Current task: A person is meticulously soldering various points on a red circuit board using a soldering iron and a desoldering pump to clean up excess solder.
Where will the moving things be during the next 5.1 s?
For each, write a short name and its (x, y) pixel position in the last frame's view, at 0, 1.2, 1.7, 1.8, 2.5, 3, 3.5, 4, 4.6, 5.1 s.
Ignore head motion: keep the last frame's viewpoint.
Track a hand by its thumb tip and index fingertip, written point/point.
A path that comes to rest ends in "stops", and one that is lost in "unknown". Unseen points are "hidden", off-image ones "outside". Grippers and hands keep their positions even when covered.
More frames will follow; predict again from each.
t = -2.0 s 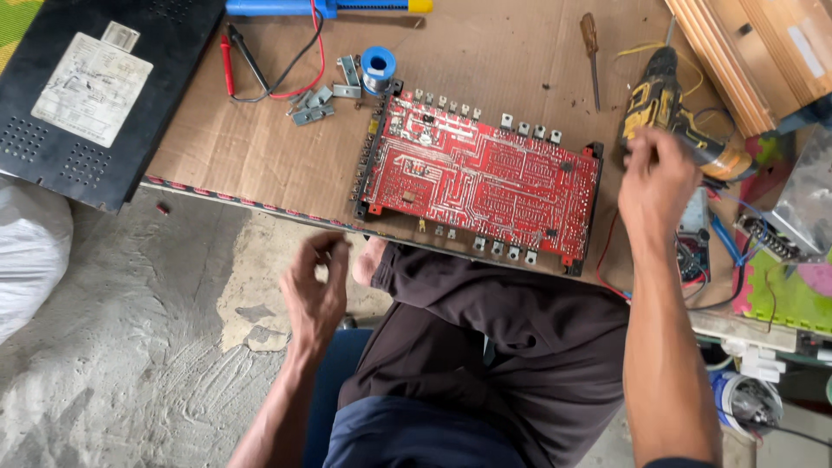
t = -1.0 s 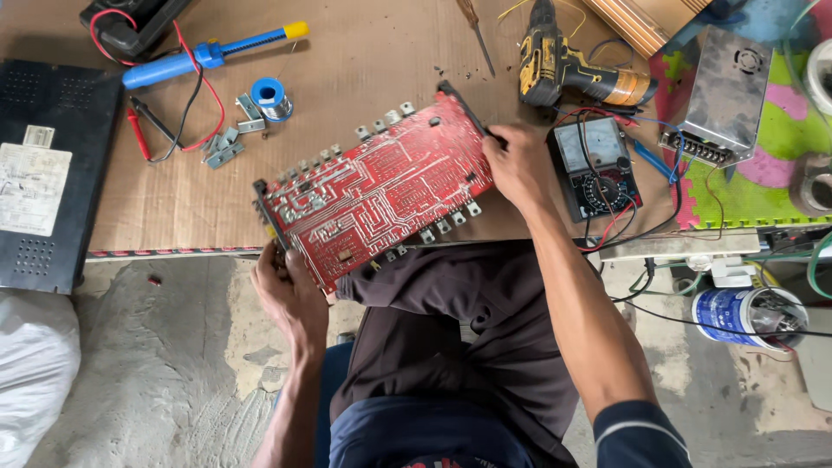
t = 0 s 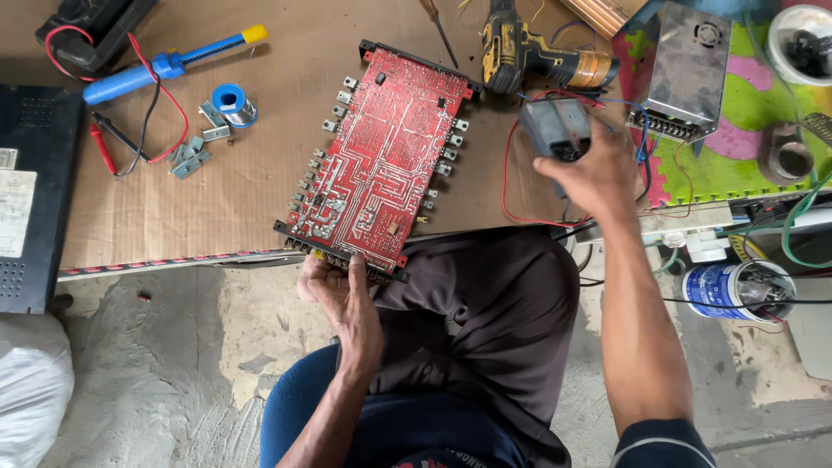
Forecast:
red circuit board: (380, 161) (391, 163) (391, 163) (391, 163) (391, 163) (391, 163) (374, 151) (346, 114) stops
analog multimeter: (562, 137) (516, 108) outside outside outside (263, 267) (265, 265) (286, 246) (444, 221) (471, 151)
red test probe with lead: hidden hidden hidden hidden (578, 175) (458, 171) (443, 149) (435, 87) (519, 274) (510, 186)
black test probe with lead: hidden hidden hidden hidden (572, 177) (499, 193) (447, 204) hidden hidden (518, 221)
left hand: (350, 254)/(327, 257) (528, 103)/(501, 85) outside outside outside (210, 252)/(238, 242) (223, 249)/(238, 238) (244, 246)/(259, 231) (413, 217)/(398, 191) (413, 306)/(420, 302)
right hand: (531, 162)/(585, 122) (614, 146)/(622, 128) (595, 182)/(600, 150) (578, 190)/(609, 141) (593, 160)/(565, 156) (454, 167)/(453, 178) (426, 139)/(426, 152) (439, 88)/(422, 84) (472, 240)/(468, 234) (481, 161)/(497, 175)

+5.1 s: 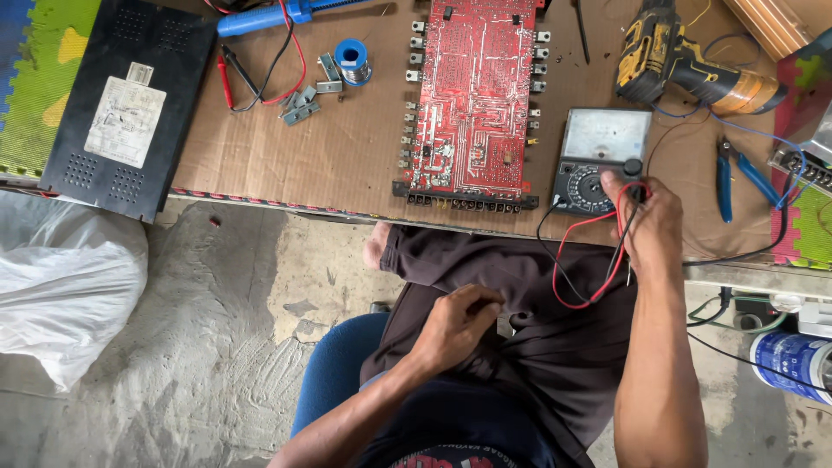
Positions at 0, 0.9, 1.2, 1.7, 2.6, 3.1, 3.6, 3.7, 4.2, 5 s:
red test probe with lead: (629, 208) (511, 306) (514, 257) (556, 194) (539, 208) (539, 207) (538, 208) (541, 207) (475, 199) (461, 193)
black test probe with lead: (627, 247) (498, 286) (469, 253) (470, 213) (484, 203) (484, 201) (483, 205) (479, 208) (410, 199) (410, 206)
left hand: (496, 307)/(501, 303) (496, 275)/(504, 265) (462, 239)/(477, 208) (488, 196)/(488, 172) (511, 185)/(509, 169) (511, 185)/(511, 170) (510, 188)/(510, 173) (506, 191)/(505, 175) (428, 184)/(420, 167) (429, 184)/(424, 169)
right hand: (605, 174)/(615, 193) (479, 301)/(482, 241) (506, 296)/(506, 232) (552, 196)/(554, 182) (528, 192)/(531, 177) (528, 190)/(529, 177) (526, 190)/(528, 177) (527, 189)/(531, 175) (458, 187)/(461, 173) (446, 176)/(445, 168)

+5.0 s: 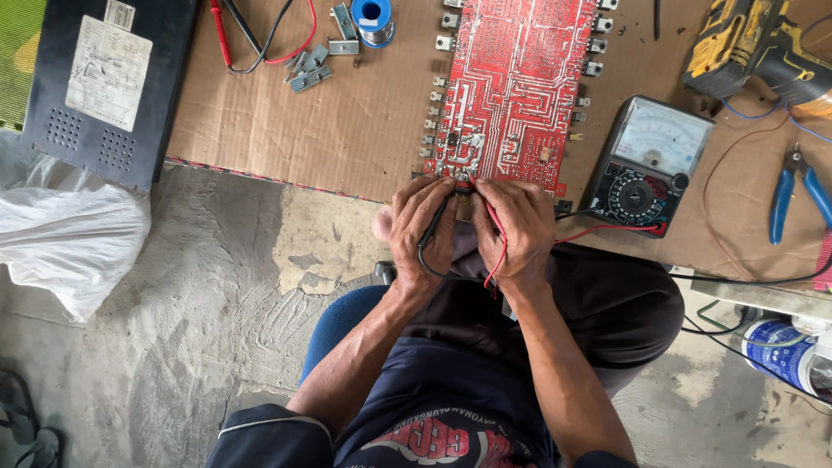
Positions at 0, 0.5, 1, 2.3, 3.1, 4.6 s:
red test probe with lead: (491, 213) (492, 214) (472, 198) (466, 192) (470, 187) (470, 181)
black test probe with lead: (433, 221) (433, 221) (415, 208) (421, 209) (418, 204) (420, 190)
left hand: (456, 198)/(452, 182) (458, 198)/(453, 181) (434, 190)/(427, 172) (436, 184)/(433, 170) (435, 183)/(429, 169) (440, 168)/(430, 154)
right hand: (476, 191)/(476, 183) (476, 192)/(477, 183) (453, 181)/(456, 171) (447, 176)/(447, 167) (448, 172)/(449, 163) (448, 163)/(450, 153)

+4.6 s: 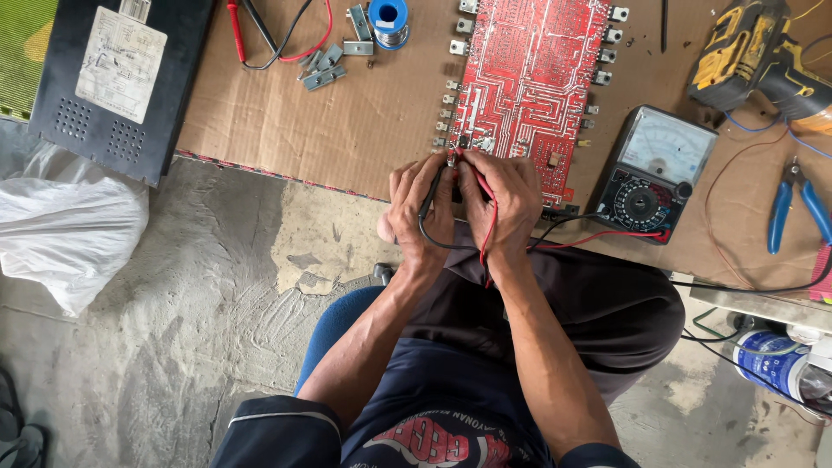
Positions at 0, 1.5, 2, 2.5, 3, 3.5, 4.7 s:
red test probe with lead: (482, 182) (486, 165) stops
black test probe with lead: (432, 190) (427, 173) stops
right hand: (461, 164)/(464, 154) (467, 147)/(470, 136) stops

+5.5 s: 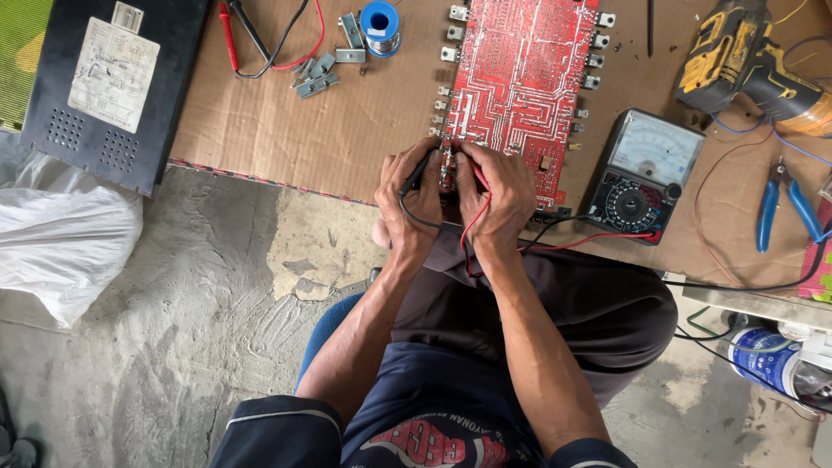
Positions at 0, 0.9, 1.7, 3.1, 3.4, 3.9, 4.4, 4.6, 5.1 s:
red circuit board: (516, 97) (516, 97) (516, 97) (516, 97) (516, 97) (516, 97) (522, 99) (518, 126) (509, 161)
red test probe with lead: (477, 172) (477, 171) (487, 149) (486, 151) (486, 151) (589, 162) (605, 158) (601, 194) (586, 236)
black test probe with lead: (416, 172) (416, 174) (422, 176) (420, 174) (420, 174) (416, 165) (434, 166) (433, 213) (423, 241)
left hand: (439, 153)/(432, 137) (440, 154)/(432, 138) (442, 160)/(434, 143) (441, 157)/(433, 142) (439, 158)/(432, 141) (434, 142)/(426, 124) (447, 145)/(443, 126) (448, 185)/(443, 164) (441, 231)/(437, 213)
right hand: (457, 153)/(461, 146) (457, 154)/(461, 144) (459, 135)/(460, 133) (459, 136)/(459, 132) (457, 137)/(459, 134) (580, 132)/(583, 117) (554, 162)/(594, 137) (549, 198)/(588, 171) (528, 240)/(566, 214)

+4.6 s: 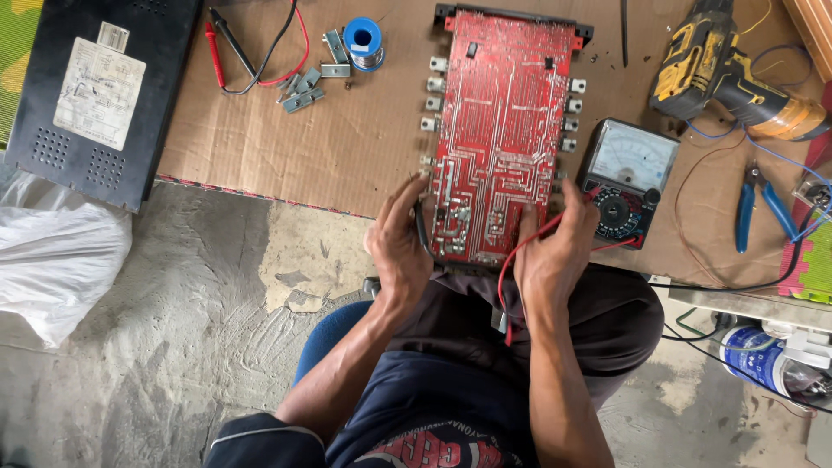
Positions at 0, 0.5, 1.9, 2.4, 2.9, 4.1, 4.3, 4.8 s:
red circuit board: (499, 138) (491, 171) stops
red test probe with lead: (582, 202) (569, 243) (628, 419) (608, 412) (608, 412) hidden hidden hidden
black test probe with lead: (420, 224) (412, 251) (629, 384) (629, 384) (629, 384) hidden hidden hidden
blue solder wire spool: (363, 43) (363, 43) (363, 43) (381, 46) (422, 209) hidden hidden hidden
left hand: (432, 197)/(427, 176) (427, 242)/(423, 224) (407, 53)/(382, 0) (379, 18)/(377, 26) (438, 163)/(446, 155) (469, 195)/(462, 196) stops
right hand: (533, 206)/(568, 179) (513, 248)/(549, 222) (644, 467)/(622, 415) unknown

